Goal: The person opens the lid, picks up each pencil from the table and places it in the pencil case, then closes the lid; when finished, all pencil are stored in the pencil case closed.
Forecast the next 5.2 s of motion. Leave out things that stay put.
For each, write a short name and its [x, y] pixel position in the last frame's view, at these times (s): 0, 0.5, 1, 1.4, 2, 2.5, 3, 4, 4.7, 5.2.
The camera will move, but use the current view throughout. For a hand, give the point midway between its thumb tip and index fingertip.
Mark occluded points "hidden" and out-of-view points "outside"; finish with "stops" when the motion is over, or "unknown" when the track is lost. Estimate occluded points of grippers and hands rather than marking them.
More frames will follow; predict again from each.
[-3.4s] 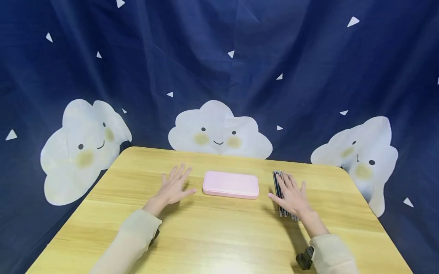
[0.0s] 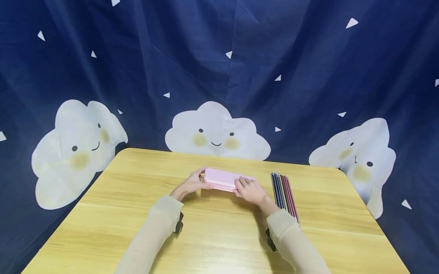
left hand: [208, 177] [207, 178] [207, 184] [207, 184] [207, 186] [209, 190] stops
right hand: [235, 185] [233, 185] [234, 183] [238, 171] [249, 166] [247, 174] [250, 177] [251, 187] [253, 188] [276, 187]

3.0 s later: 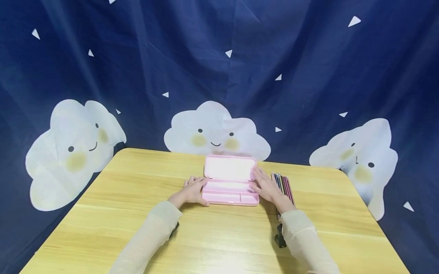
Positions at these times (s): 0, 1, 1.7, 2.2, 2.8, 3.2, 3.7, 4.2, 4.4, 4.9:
right hand: [250, 177] [251, 189] [253, 189] [276, 188] [292, 198] stops

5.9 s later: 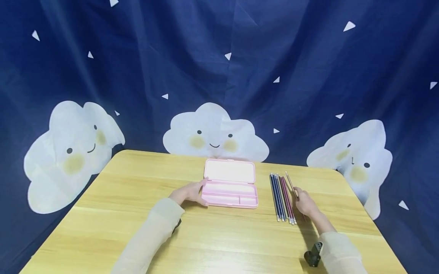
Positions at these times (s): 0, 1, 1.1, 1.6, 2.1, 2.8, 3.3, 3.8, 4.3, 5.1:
pink pencil: [296, 194] [268, 184] [264, 184] [248, 186] [235, 189] [230, 192] stops
right hand: [297, 195] [266, 184] [263, 185] [246, 188] [235, 191] [231, 193] [231, 194] [233, 193] [241, 191] [266, 190]

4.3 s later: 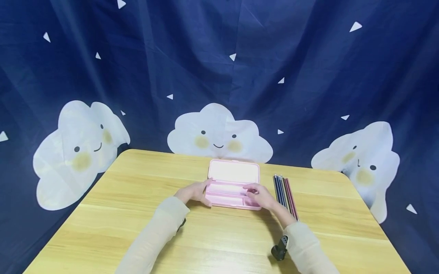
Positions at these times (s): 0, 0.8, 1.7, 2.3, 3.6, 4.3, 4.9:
red pencil: [293, 200] hidden [293, 201] [296, 201] [295, 192] [282, 187] [264, 185]
right hand: [244, 192] [269, 191] [291, 197] [295, 199] [294, 190] [282, 187] [265, 186]

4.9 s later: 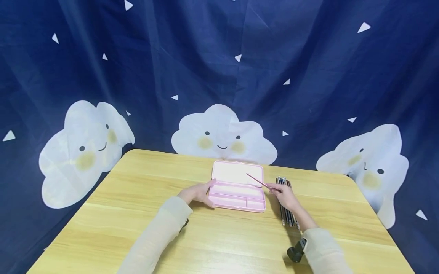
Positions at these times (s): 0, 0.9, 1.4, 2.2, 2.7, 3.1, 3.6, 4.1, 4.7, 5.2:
red pencil: [268, 187] [251, 189] [242, 189] [236, 192] stops
right hand: [269, 189] [251, 191] [245, 192] [239, 193] [237, 194] [238, 194] [239, 192] [245, 190] [260, 190] [272, 190]

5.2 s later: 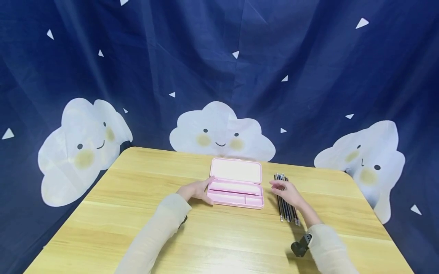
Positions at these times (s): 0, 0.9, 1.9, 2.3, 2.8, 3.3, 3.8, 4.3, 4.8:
red pencil: [293, 200] [293, 200] [295, 201] [294, 201] [296, 200] [298, 199] [296, 189] [284, 185] [274, 184]
right hand: [270, 187] [287, 194] [294, 198] [294, 198] [295, 198] [297, 197] [293, 188] [282, 186] [274, 184]

